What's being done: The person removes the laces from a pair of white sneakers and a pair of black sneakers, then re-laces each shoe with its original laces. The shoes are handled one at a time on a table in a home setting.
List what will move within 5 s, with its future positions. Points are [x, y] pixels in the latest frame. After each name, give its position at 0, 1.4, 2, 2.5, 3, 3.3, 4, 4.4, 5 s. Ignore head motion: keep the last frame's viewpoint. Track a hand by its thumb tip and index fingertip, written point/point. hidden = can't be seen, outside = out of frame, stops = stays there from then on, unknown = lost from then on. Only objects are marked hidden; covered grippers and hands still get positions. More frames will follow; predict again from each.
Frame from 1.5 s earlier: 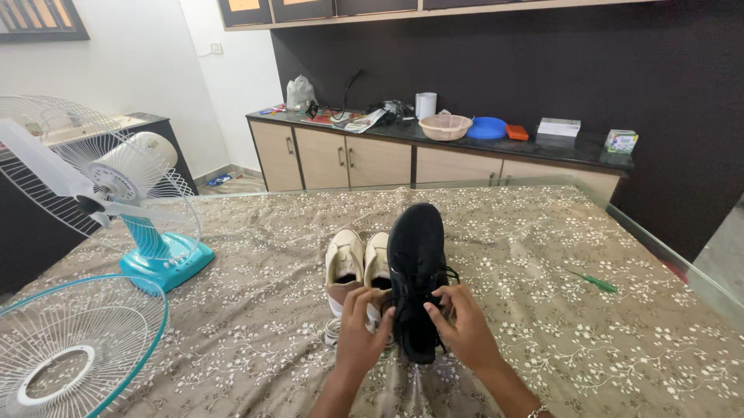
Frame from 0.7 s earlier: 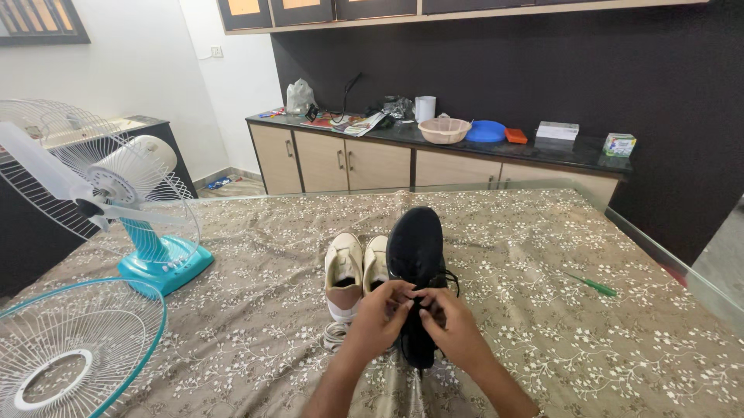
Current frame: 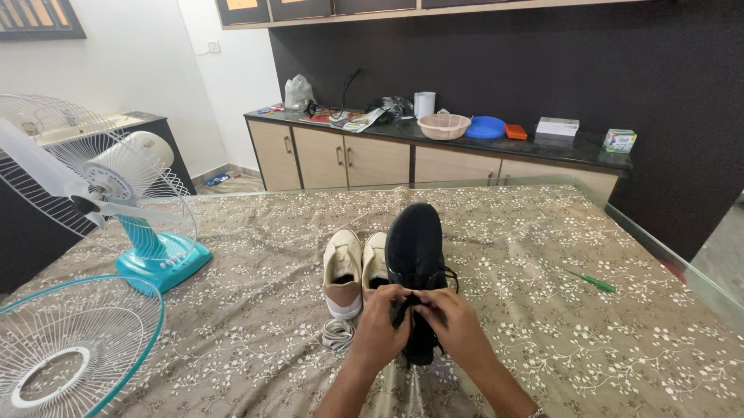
black shoelace: [415, 298] [476, 274] [491, 278] [480, 313] [415, 310] [361, 293] [413, 315] [415, 306] [437, 307]
left hand: [408, 311]/[400, 292] [417, 308]/[409, 289] [417, 308]/[408, 290] [412, 310]/[400, 293] [376, 302]/[356, 281] [299, 285]/[283, 275] [406, 312]/[397, 304] [411, 315]/[409, 304] [406, 317]/[395, 308]
right hand: [420, 308]/[418, 293] [503, 262]/[502, 260] [540, 261]/[541, 260] [532, 288]/[546, 265] [466, 294]/[465, 290] [413, 325]/[417, 308] [435, 321]/[434, 315] [427, 317]/[426, 301] [476, 313]/[470, 313]

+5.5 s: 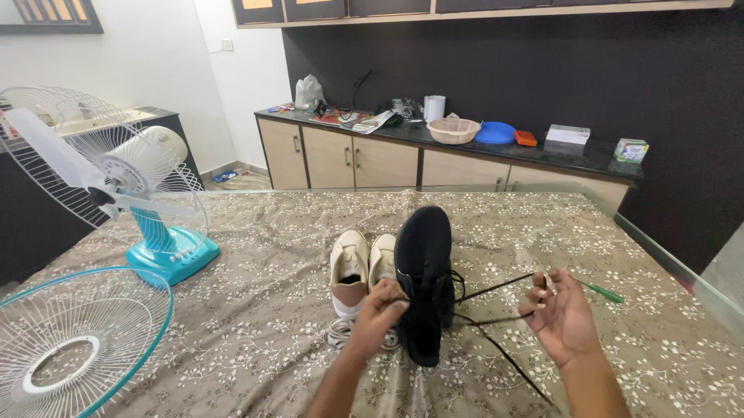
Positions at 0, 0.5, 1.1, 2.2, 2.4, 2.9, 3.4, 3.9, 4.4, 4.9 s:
black shoelace: [453, 305] [418, 303] [424, 303] [418, 301] [422, 299] [418, 299] stops
left hand: [404, 301]/[401, 305] [263, 276]/[294, 287] [424, 318]/[423, 304] [396, 296]/[397, 292] [420, 314]/[412, 297] [408, 301]/[407, 299] [422, 319]/[407, 309] [421, 312]/[408, 296] [402, 300]/[399, 297] [416, 308]/[398, 292]
right hand: [563, 273]/[553, 280] [579, 285]/[582, 289] [431, 311]/[442, 301] [431, 310]/[431, 291] stops

